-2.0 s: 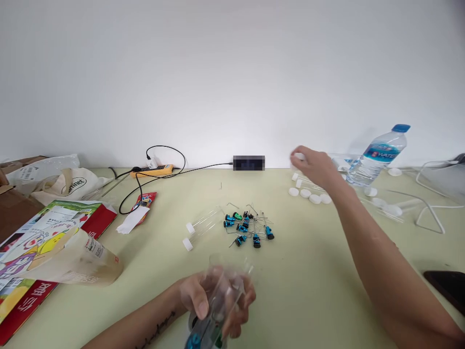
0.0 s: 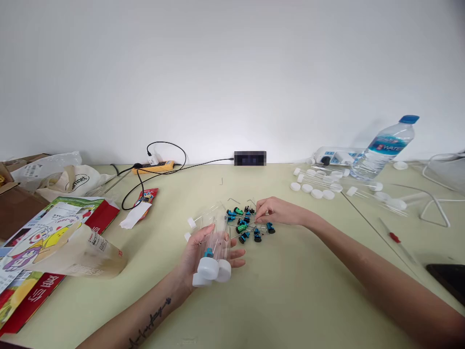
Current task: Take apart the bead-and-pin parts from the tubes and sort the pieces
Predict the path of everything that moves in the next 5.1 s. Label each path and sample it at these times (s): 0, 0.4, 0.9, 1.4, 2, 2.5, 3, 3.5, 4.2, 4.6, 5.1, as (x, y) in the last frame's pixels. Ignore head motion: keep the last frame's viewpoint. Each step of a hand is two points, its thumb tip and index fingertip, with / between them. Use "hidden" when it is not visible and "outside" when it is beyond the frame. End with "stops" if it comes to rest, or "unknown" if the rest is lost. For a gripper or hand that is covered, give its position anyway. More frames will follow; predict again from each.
bunch of clear plastic tubes: (215, 250) (217, 263) (215, 265) (227, 285) (227, 276) (224, 268) (224, 291) (226, 306) (228, 275) (215, 258) (220, 265)
blue bead-and-pin part: (209, 254) (209, 281) (207, 274) (218, 292) (241, 224) (244, 228) hidden hidden hidden hidden hidden
black bead-and-pin part: hidden hidden hidden hidden hidden hidden (209, 304) (219, 270) (228, 236) hidden hidden
left hand: (215, 226)/(226, 239) (222, 240)/(232, 256) (223, 238)/(234, 257) (229, 250)/(243, 274) (225, 244)/(239, 260) (217, 239)/(232, 254) (233, 260)/(248, 290) (237, 284)/(256, 312) (230, 245)/(246, 272) (209, 230)/(223, 244) (214, 234)/(230, 249)
right hand: (256, 221)/(257, 227) (250, 223)/(243, 221) (243, 247)/(228, 240) (239, 251)/(237, 260) (251, 202)/(253, 212) (253, 210)/(253, 218) (239, 235)/(239, 251) (243, 262)/(234, 286) (246, 216)/(246, 223) (248, 212)/(248, 217) (245, 230)/(224, 222)

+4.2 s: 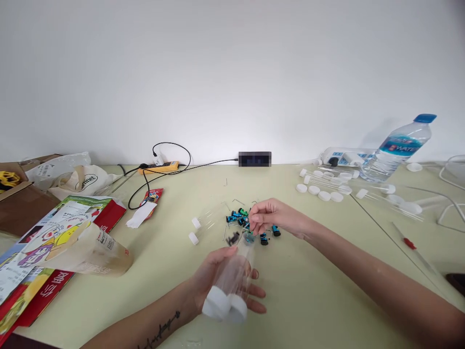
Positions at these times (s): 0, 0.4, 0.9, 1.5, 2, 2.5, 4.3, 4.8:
bunch of clear plastic tubes: (232, 278) (219, 261) (224, 268) (237, 270) (290, 198) (340, 177) hidden hidden
pair of clear tubes with white caps: (209, 222) (209, 222) (209, 222) (209, 222) (209, 222) (209, 222) (327, 169) hidden
left hand: (234, 248)/(251, 276) (213, 232)/(227, 246) (218, 236)/(234, 252) (243, 250)/(253, 263) (312, 200)/(312, 187) (364, 174)/(323, 143) (327, 171)/(322, 172) (233, 197)/(234, 185)
right hand: (251, 219)/(251, 226) (252, 214)/(252, 220) (250, 233)/(229, 225) (255, 232)/(238, 210) (291, 186)/(288, 164) (330, 160)/(331, 147) (316, 167)/(318, 158) (286, 183)/(285, 170)

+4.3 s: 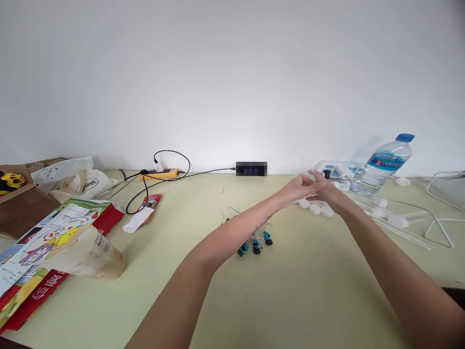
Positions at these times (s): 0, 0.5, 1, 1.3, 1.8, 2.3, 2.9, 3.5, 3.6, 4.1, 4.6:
blue bead part with bent pin: (267, 238) (267, 238) (262, 244) (259, 247) (277, 245) (259, 254) (266, 243) (265, 246) (266, 265) (261, 261) (257, 251)
left hand: (315, 182)/(312, 183) (229, 205)/(230, 193) (211, 238)/(218, 221) (242, 266)/(243, 229) (247, 258)/(249, 235) (245, 255)/(240, 253) (240, 249)/(238, 235) (253, 263)/(256, 242) (256, 268)/(258, 258) (257, 266)/(250, 265) (256, 262)/(248, 260)
right hand: (307, 178)/(310, 169) (279, 192)/(279, 180) (240, 255)/(242, 221) (257, 249)/(260, 243) (279, 245)/(282, 256) (263, 258)/(260, 259) (272, 244)/(264, 242) (266, 238)/(274, 254) (260, 245)/(275, 264) (264, 250)/(263, 264) (263, 256)/(260, 242)

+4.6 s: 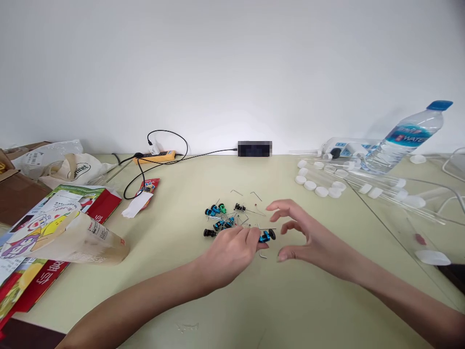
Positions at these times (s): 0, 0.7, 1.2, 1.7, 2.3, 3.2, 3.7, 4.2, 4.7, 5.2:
blue bead part with bent pin: (266, 236) (266, 236) (266, 238) (265, 245) (271, 254) (268, 258) (264, 273) stops
black thumb screw: (272, 234) (274, 234) (274, 236) hidden hidden hidden (298, 214) stops
black bead part with bent pin: (240, 207) (240, 207) (240, 207) (240, 207) (240, 207) (240, 207) (240, 207) (245, 209) (244, 188) (253, 211)
left hand: (265, 246)/(256, 244) (264, 246)/(255, 243) (264, 249)/(255, 246) (269, 234)/(257, 257) (276, 259)/(269, 278) (273, 261)/(256, 282) (266, 291)/(250, 271) (239, 213)/(233, 213) (250, 206)/(253, 199) (254, 217)/(253, 220)
right hand: (275, 241)/(269, 226) (277, 234)/(272, 230) (276, 240)/(267, 226) (282, 245)/(275, 254) (282, 261)/(279, 269) (280, 255)/(273, 266) (295, 214)/(292, 212) (267, 208)/(261, 212) (257, 200)/(258, 210) (255, 202)/(276, 218)

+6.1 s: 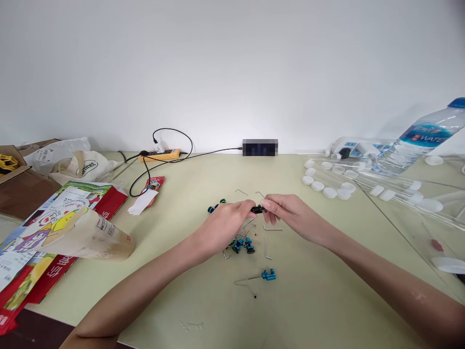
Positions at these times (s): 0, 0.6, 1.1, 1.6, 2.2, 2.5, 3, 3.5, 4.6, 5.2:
black bead part with bent pin: (257, 209) (257, 208) (255, 208) (256, 209) (255, 207) (256, 208) (243, 196) (230, 194) stops
black thumb screw: hidden (265, 207) (262, 206) (266, 207) (264, 205) (280, 196) (304, 183) (308, 224) stops
left hand: (240, 213)/(254, 212) (238, 214)/(252, 215) (236, 215)/(251, 215) (235, 217)/(251, 216) (234, 217)/(249, 216) (254, 212)/(251, 219) (245, 200)/(242, 202) (228, 196)/(230, 196) (222, 214)/(224, 214) (235, 213)/(228, 211)
right hand: (266, 204)/(262, 211) (266, 202)/(265, 211) (264, 211)/(259, 196) (266, 200)/(264, 208) (264, 209)/(257, 197) (263, 204)/(262, 212) (303, 188)/(303, 191) (311, 223)/(315, 226) (250, 237)/(235, 226) (254, 210)/(253, 201)

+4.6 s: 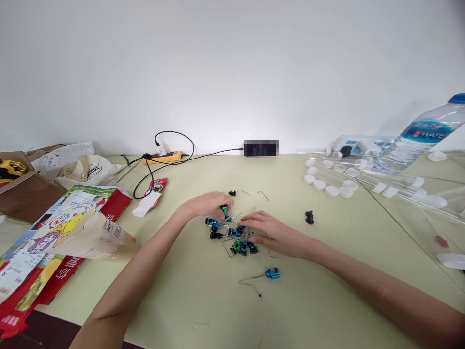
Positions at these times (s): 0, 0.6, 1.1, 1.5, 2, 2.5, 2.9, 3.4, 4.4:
green bead part with bent pin: (225, 208) (229, 207) (236, 209) (237, 208) (238, 206) (239, 204) (232, 194) (256, 216) (258, 210)
left hand: (224, 214)/(227, 214) (238, 213)/(230, 211) (243, 214)/(236, 215) (233, 199)/(232, 203) (241, 209)/(240, 212) (248, 203)/(248, 201) (238, 185)/(243, 187) (268, 222)/(268, 220) (263, 220)/(261, 214)
right hand: (253, 236)/(238, 226) (256, 209)/(255, 200) (252, 218)/(252, 220) (252, 218)/(249, 210) (256, 211)/(255, 202) (255, 212)/(259, 196) (262, 202)/(260, 195) (263, 210)/(272, 226) (271, 210)/(266, 213)

